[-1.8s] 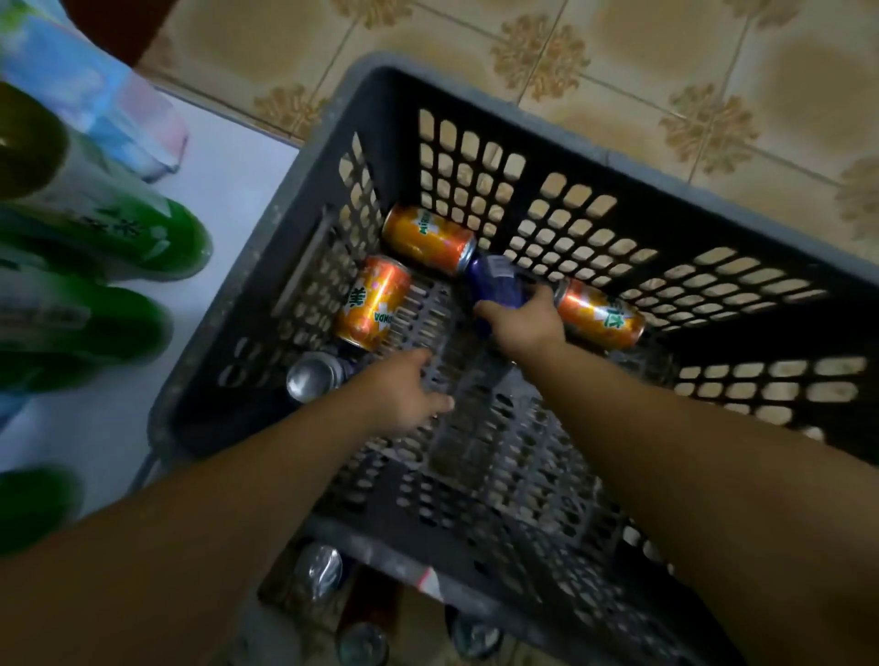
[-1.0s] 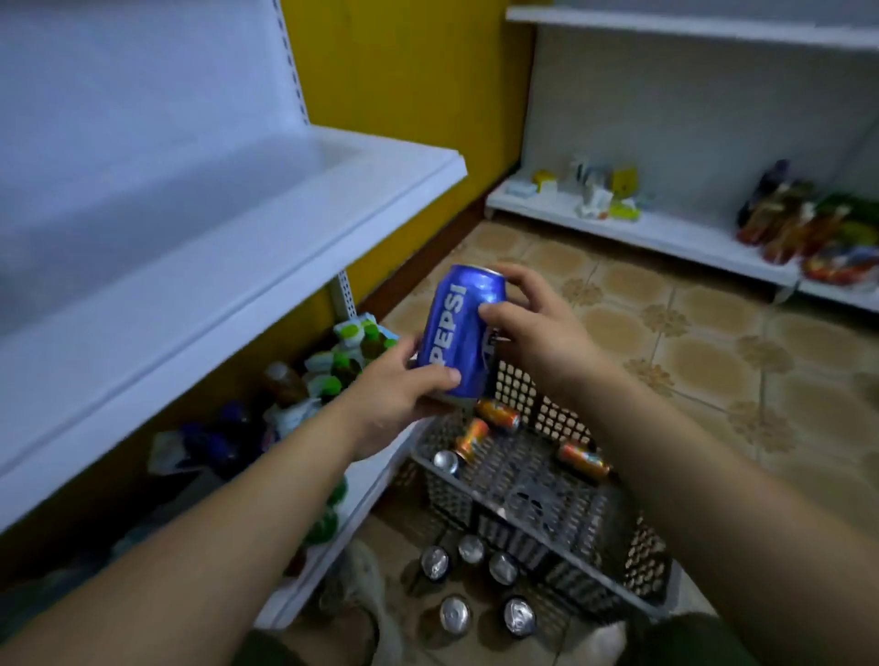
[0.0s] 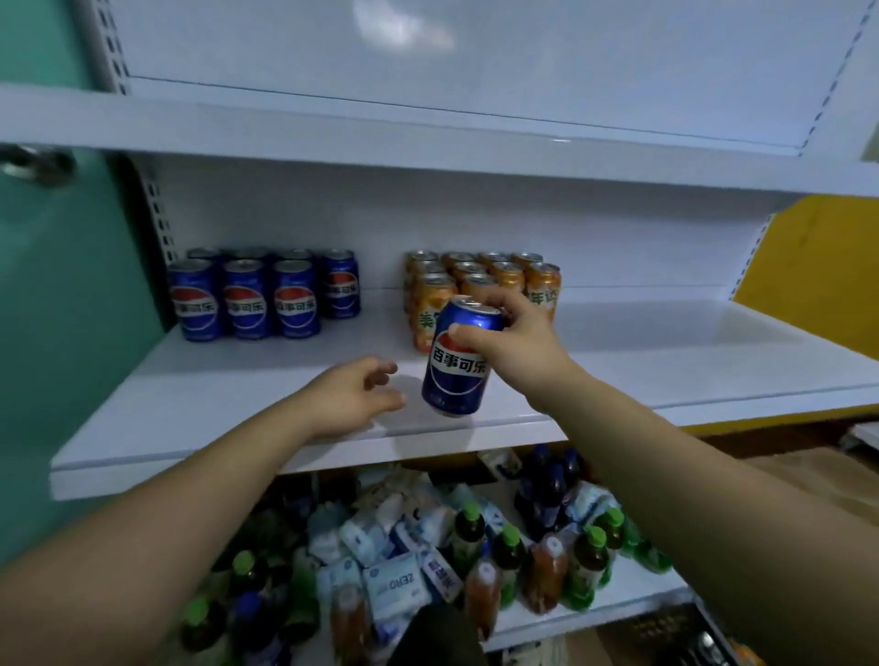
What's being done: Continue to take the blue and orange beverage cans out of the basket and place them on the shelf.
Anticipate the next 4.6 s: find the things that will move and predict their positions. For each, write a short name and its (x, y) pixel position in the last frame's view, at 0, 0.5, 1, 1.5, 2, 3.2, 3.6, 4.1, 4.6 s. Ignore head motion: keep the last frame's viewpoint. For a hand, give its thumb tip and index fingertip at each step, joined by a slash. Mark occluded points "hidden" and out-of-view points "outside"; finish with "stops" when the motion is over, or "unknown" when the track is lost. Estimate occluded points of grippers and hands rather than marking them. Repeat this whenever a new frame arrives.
blue Pepsi can: (461, 357) (354, 331) (323, 305) (327, 294) (320, 298) stops
left hand: (408, 392)/(400, 362) (306, 394)/(283, 365) (304, 397)/(281, 366) (302, 395)/(279, 364) (287, 400)/(262, 373) outside outside outside outside
right hand: (449, 329)/(470, 294) (338, 319)/(355, 283) (307, 320)/(328, 264) (313, 310)/(340, 260) (347, 284)/(368, 252) outside outside outside outside

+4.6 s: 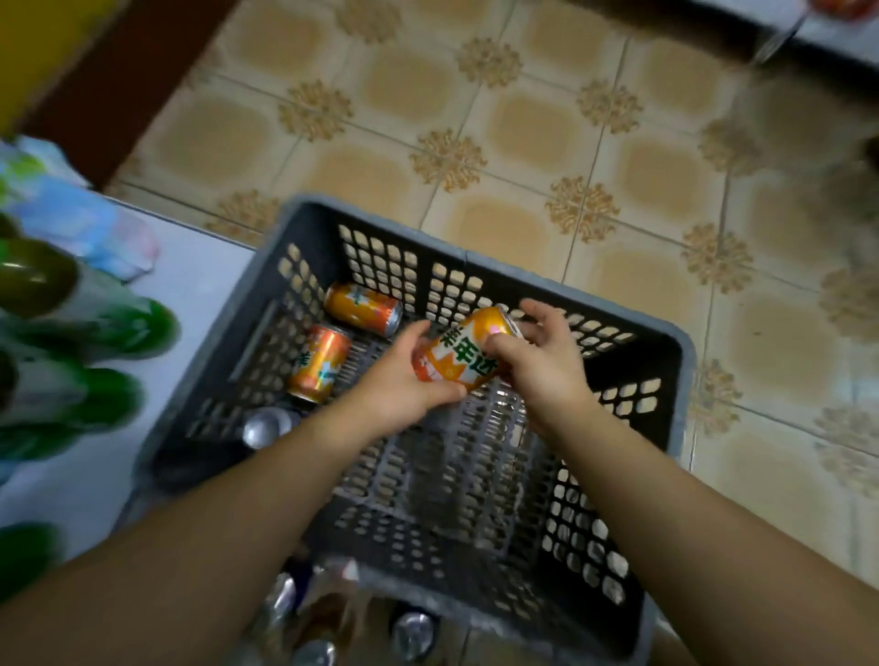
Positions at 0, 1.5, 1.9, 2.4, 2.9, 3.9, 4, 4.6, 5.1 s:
blue Pepsi can: (271, 428) (271, 428) (271, 428) (271, 428) (271, 428) (271, 428) (271, 428) (250, 422) (158, 448)

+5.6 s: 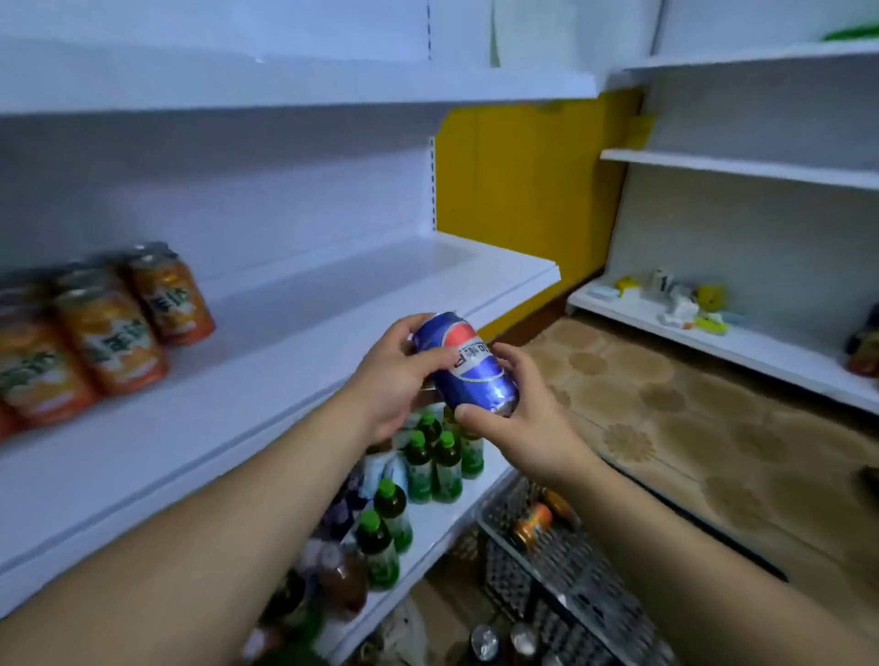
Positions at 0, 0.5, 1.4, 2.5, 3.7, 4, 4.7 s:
blue Pepsi can: (466, 364) outside outside outside hidden hidden hidden
left hand: (458, 356)/(446, 321) (47, 420)/outside outside outside (320, 474)/(306, 405) (501, 530)/(484, 468) (539, 500)/(529, 488)
right hand: (446, 418)/(480, 348) (2, 524)/(48, 385) outside outside (361, 376)/(407, 348) (557, 424)/(585, 410) (564, 460)/(578, 466)

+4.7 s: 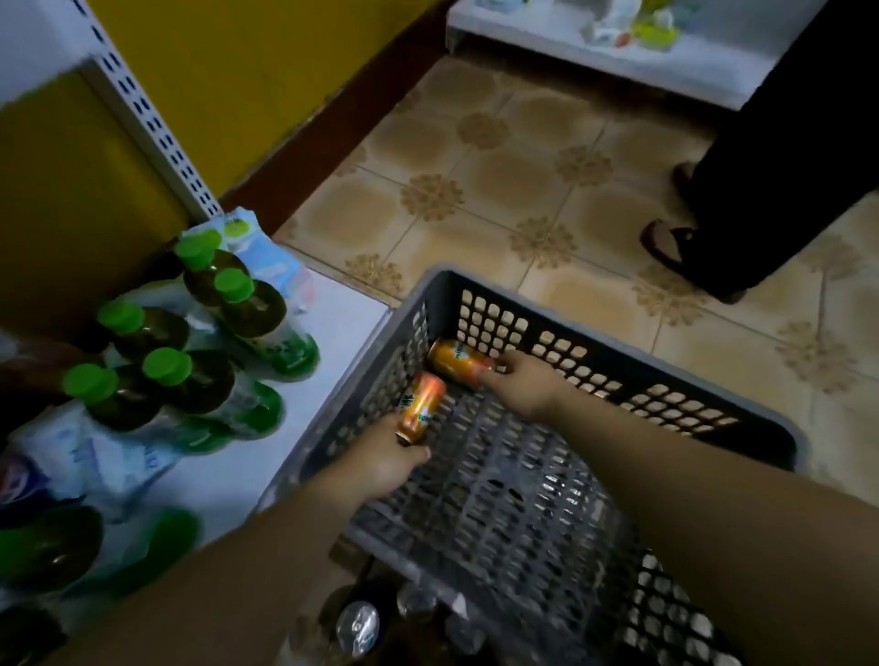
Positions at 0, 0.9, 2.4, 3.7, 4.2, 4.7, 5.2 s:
orange Mirinda can: (420, 408) (442, 395) hidden hidden hidden hidden hidden
left hand: (431, 441)/(416, 413) (423, 384)/(419, 386) unknown
right hand: (470, 361)/(494, 356) (448, 391)/(482, 373) unknown

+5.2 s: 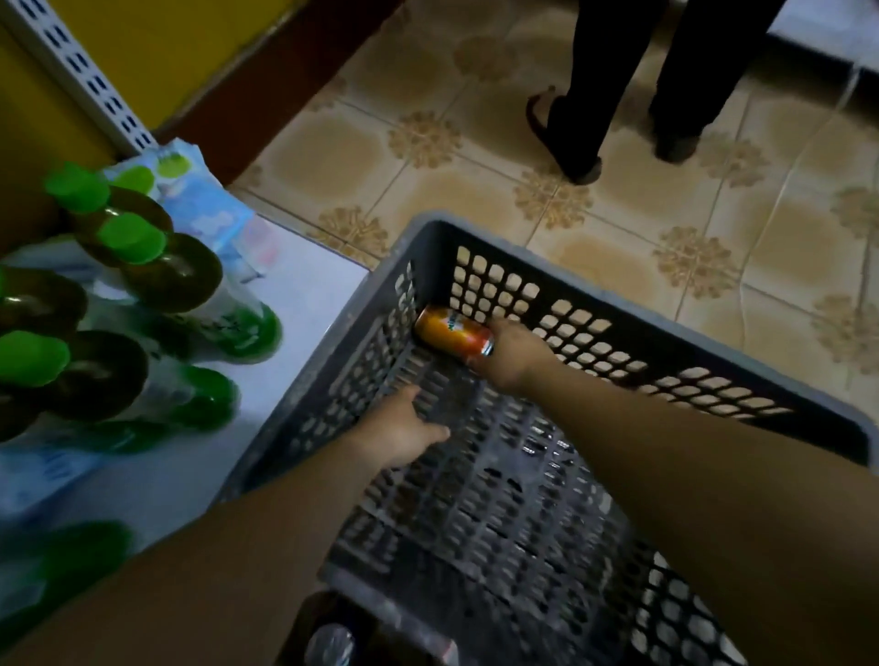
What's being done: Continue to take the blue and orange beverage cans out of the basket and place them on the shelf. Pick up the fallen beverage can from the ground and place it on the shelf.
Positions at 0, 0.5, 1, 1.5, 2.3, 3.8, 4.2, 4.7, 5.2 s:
orange Mirinda can: (455, 334) (436, 355) (392, 351) hidden hidden hidden hidden hidden hidden
left hand: (453, 424)/(422, 389) (413, 389)/(400, 389) (363, 322)/(352, 286) unknown
right hand: (470, 358)/(485, 326) (434, 377)/(464, 354) (338, 480)/(430, 353) unknown

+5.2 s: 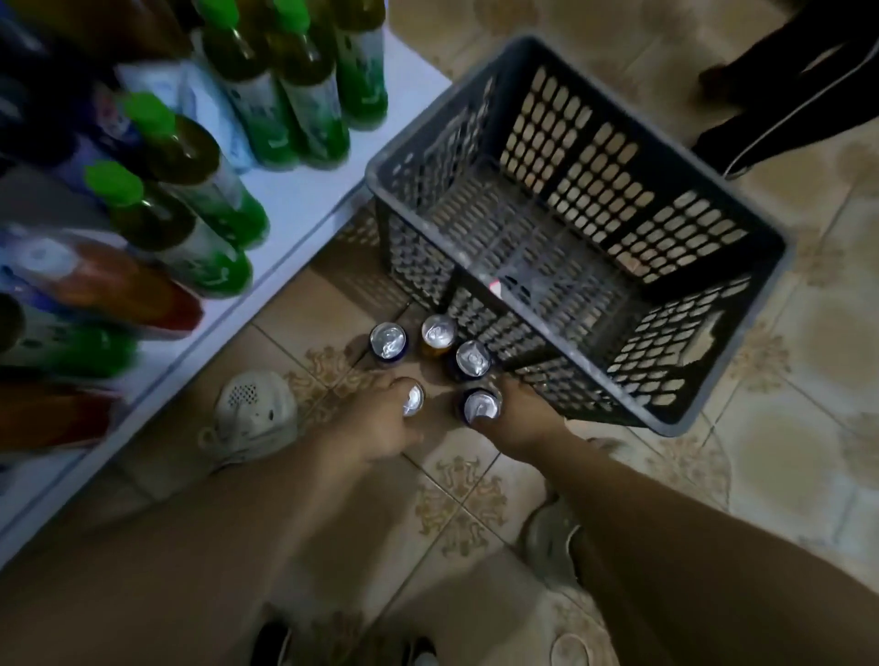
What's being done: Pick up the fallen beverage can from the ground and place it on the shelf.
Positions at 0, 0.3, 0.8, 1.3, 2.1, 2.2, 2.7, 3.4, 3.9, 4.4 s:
blue Pepsi can: (479, 405) (472, 405) (433, 354) hidden hidden hidden hidden hidden hidden hidden
left hand: (430, 437)/(422, 389) (424, 420)/(420, 371) (431, 433)/(401, 312) unknown
right hand: (471, 417)/(495, 381) (460, 415)/(477, 386) (467, 318)/(489, 283) unknown

